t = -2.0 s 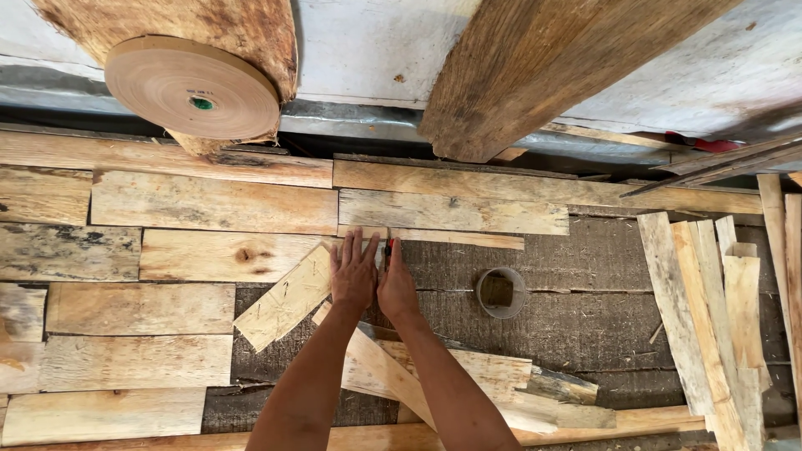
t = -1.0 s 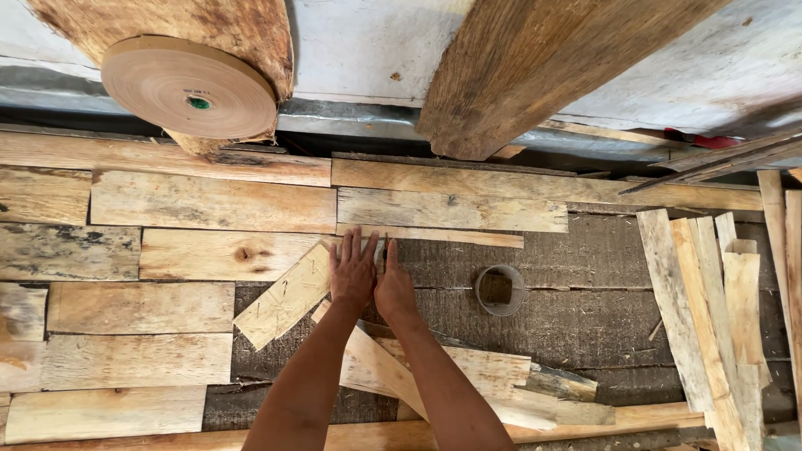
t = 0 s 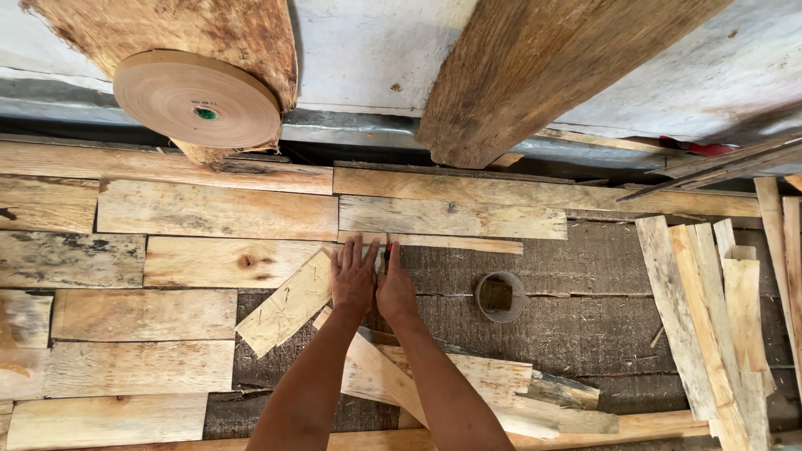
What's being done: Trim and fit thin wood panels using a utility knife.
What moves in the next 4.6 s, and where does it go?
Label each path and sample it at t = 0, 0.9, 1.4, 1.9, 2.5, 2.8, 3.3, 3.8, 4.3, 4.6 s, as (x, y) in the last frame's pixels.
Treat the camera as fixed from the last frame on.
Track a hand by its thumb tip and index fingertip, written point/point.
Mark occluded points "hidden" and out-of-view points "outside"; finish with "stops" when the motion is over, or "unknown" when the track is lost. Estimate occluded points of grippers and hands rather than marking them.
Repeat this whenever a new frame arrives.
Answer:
red utility knife: (387, 254) (387, 289) (393, 303) stops
thin narrow wood strip: (454, 243) (454, 243) (456, 256) (463, 245) (408, 360) (413, 354) (379, 360) (364, 379) (376, 372) (388, 378)
short pale wood panel with pen marks: (286, 302) (286, 302) (286, 302) (286, 302) (293, 302) (271, 293) (362, 351) (357, 352) (371, 355) (382, 360)
left hand: (374, 272)/(375, 239) (371, 270)/(374, 238) (370, 267)/(373, 237) (352, 261)/(353, 238) (295, 308)/(267, 281) (264, 295)/(260, 294) (366, 347)/(369, 342) (358, 347)/(360, 339) (370, 376)/(365, 361) (382, 386)/(374, 370)
right hand: (384, 274)/(398, 242) (387, 299)/(401, 276) (428, 254)/(429, 239) (424, 244)/(420, 235) (395, 343)/(397, 337) (404, 320)/(405, 314) (391, 314)/(393, 307) (375, 358)/(392, 329) (380, 373)/(382, 361) (391, 376)/(393, 364)

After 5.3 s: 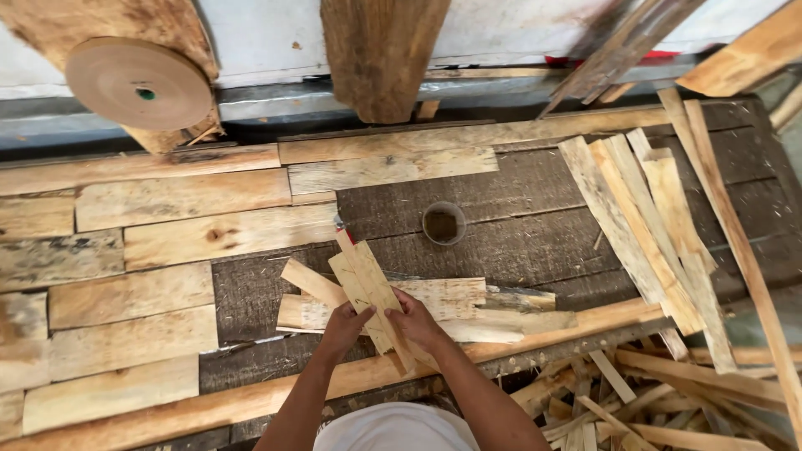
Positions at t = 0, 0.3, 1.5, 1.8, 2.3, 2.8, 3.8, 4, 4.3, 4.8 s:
red utility knife: (345, 232) (345, 232) (345, 232) (345, 232) (345, 232) (345, 232) (343, 241) (366, 235) (407, 259) (405, 283)
thin narrow wood strip: (377, 302) (390, 302) (568, 244) (577, 233) stops
short pale wood panel with pen marks: (367, 294) (381, 297) (561, 240) (572, 232) stops
small clear plastic cup: (442, 223) (442, 223) (442, 223) (442, 223) (446, 226) (518, 224) (519, 233) stops
long narrow wood slat: (316, 286) (316, 286) (316, 286) (316, 286) (316, 286) (366, 317) (357, 320) (358, 321) (360, 316) (370, 296)
left hand: (373, 309)/(374, 310) (387, 309)/(390, 309) (485, 283)/(481, 282) (463, 281)/(459, 280) (426, 280)/(421, 278) (349, 283)/(340, 281) (354, 303)/(310, 287) (355, 299)/(323, 291) (354, 293)/(328, 293) (342, 277)/(335, 280)
right hand: (385, 310)/(383, 287) (400, 311)/(400, 288) (574, 249)/(576, 239) (544, 235)/(547, 225) (450, 238)/(453, 220) (524, 231)/(541, 216) (358, 260)/(359, 229) (374, 256)/(380, 243) (405, 266)/(412, 267) (398, 295)/(400, 289)

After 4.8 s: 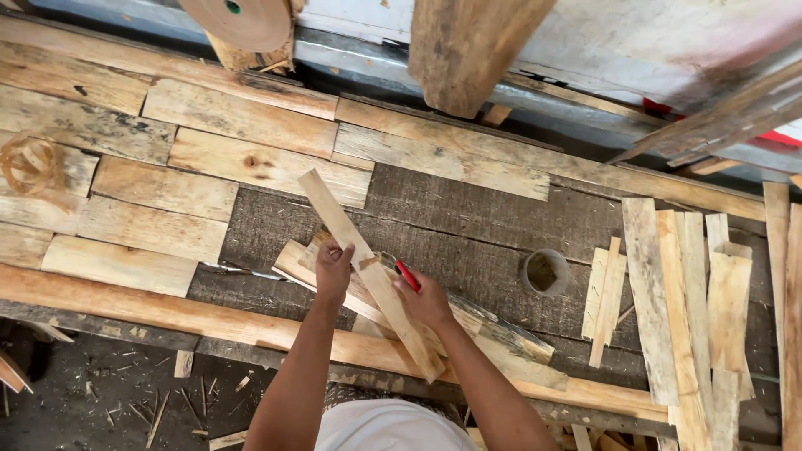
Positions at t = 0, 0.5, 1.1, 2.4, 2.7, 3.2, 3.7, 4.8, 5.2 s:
red utility knife: (405, 273) (463, 266) (475, 287) (444, 289) (457, 277) (473, 266) (434, 294) (476, 256) (474, 259)
long narrow wood slat: (371, 274) (413, 294) (449, 295) (556, 276) stops
brown-speckled wood panel: (399, 294) (399, 294) (399, 294) (417, 299) (422, 294) (449, 269) (462, 266) stops
long smooth pale wood panel: (370, 306) (370, 306) (370, 306) (370, 306) (370, 306) (399, 311) (393, 298) (445, 236) (431, 248)
tiny wood scrap: (368, 262) (442, 277) (517, 283) stops
left hand: (351, 246)/(345, 247) (396, 265)/(389, 265) (423, 267)/(419, 268) (402, 294)/(387, 264) (401, 287)/(387, 259) (363, 286)/(328, 281) (345, 280)/(314, 280) (391, 263)/(392, 258) (362, 250)/(360, 253)
right hand: (395, 282)/(400, 278) (448, 275)/(452, 278) (455, 301)/(468, 295) (447, 303)/(450, 295) (461, 293)/(460, 286) (473, 279)/(476, 273) (433, 311)/(439, 303) (461, 260)/(457, 260) (470, 260)/(472, 257)

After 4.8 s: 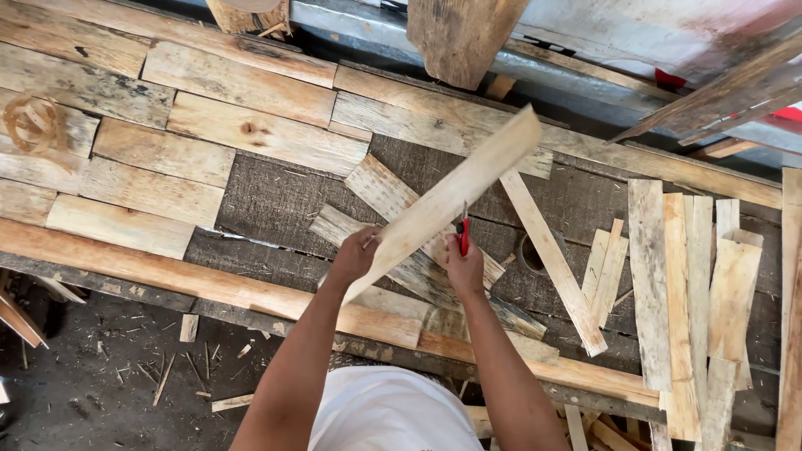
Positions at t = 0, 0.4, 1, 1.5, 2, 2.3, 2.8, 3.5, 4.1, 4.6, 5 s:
red utility knife: (465, 233) (460, 234) (407, 252) (429, 220) (424, 257) (427, 253) (439, 234) (470, 210) (506, 208) (501, 229) (475, 241)
long smooth pale wood panel: (432, 210) (414, 221) (405, 263) (444, 199) stops
dark-stained gray wood panel: (426, 274) (426, 274) (426, 274) (426, 274) (408, 260) (410, 259) (414, 235) (429, 206) (470, 228) (465, 225) (381, 214)
left hand: (378, 238)/(380, 233) (347, 223)/(346, 226) (362, 237)/(358, 242) (359, 248)/(350, 236) (375, 268)/(374, 224) (375, 247)/(372, 229) (374, 219)/(359, 203) (409, 258)/(406, 251) (420, 253)/(423, 258) (407, 248)/(410, 249) (389, 252)/(386, 245)
right hand: (450, 237)/(446, 237) (456, 236)/(459, 233) (398, 294)/(415, 238) (426, 231)/(436, 224) (427, 268)/(427, 261) (430, 265)/(429, 257) (442, 245)/(445, 239) (462, 213)/(465, 214) (490, 209)/(489, 212) (491, 228)/(483, 227) (462, 246)/(458, 249)

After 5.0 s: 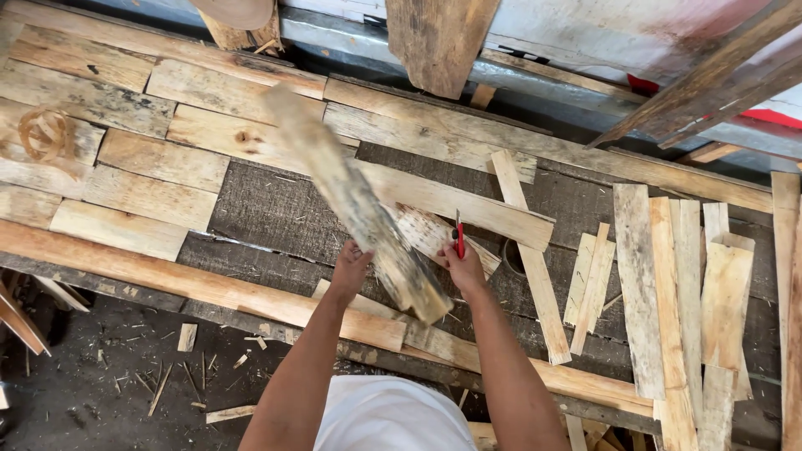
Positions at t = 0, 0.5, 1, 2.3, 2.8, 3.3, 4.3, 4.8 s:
red utility knife: (459, 239) (421, 241) (382, 229) (370, 236) (334, 233) (327, 224) (324, 262) (329, 224)
dark-stained gray wood panel: (360, 207) (266, 213) (233, 217) stops
left hand: (374, 249)/(371, 242) (322, 235)/(317, 237) (275, 235)/(282, 249) (318, 244)/(328, 218) stops
right hand: (446, 244)/(443, 248) (405, 248)/(408, 249) (366, 238)/(371, 234) (364, 242)/(370, 232) (331, 248)/(342, 224) (318, 241)/(341, 215) (309, 286)/(335, 257) (322, 242)/(341, 216)

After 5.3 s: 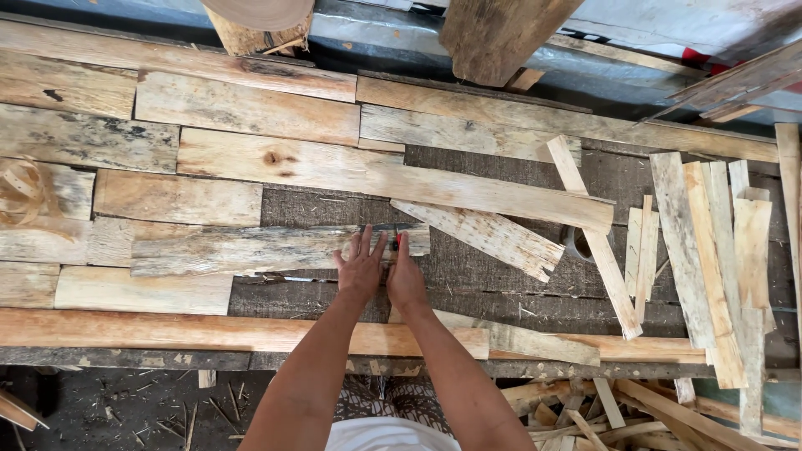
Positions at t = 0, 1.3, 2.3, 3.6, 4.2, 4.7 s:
red utility knife: (399, 242) (400, 241) (407, 257) (400, 247) (400, 238) (399, 247)
right hand: (393, 261)/(409, 231) (397, 263)/(411, 229) (403, 280)/(418, 246) (398, 268)/(411, 235) (396, 259)/(411, 228) (394, 268)/(409, 236)

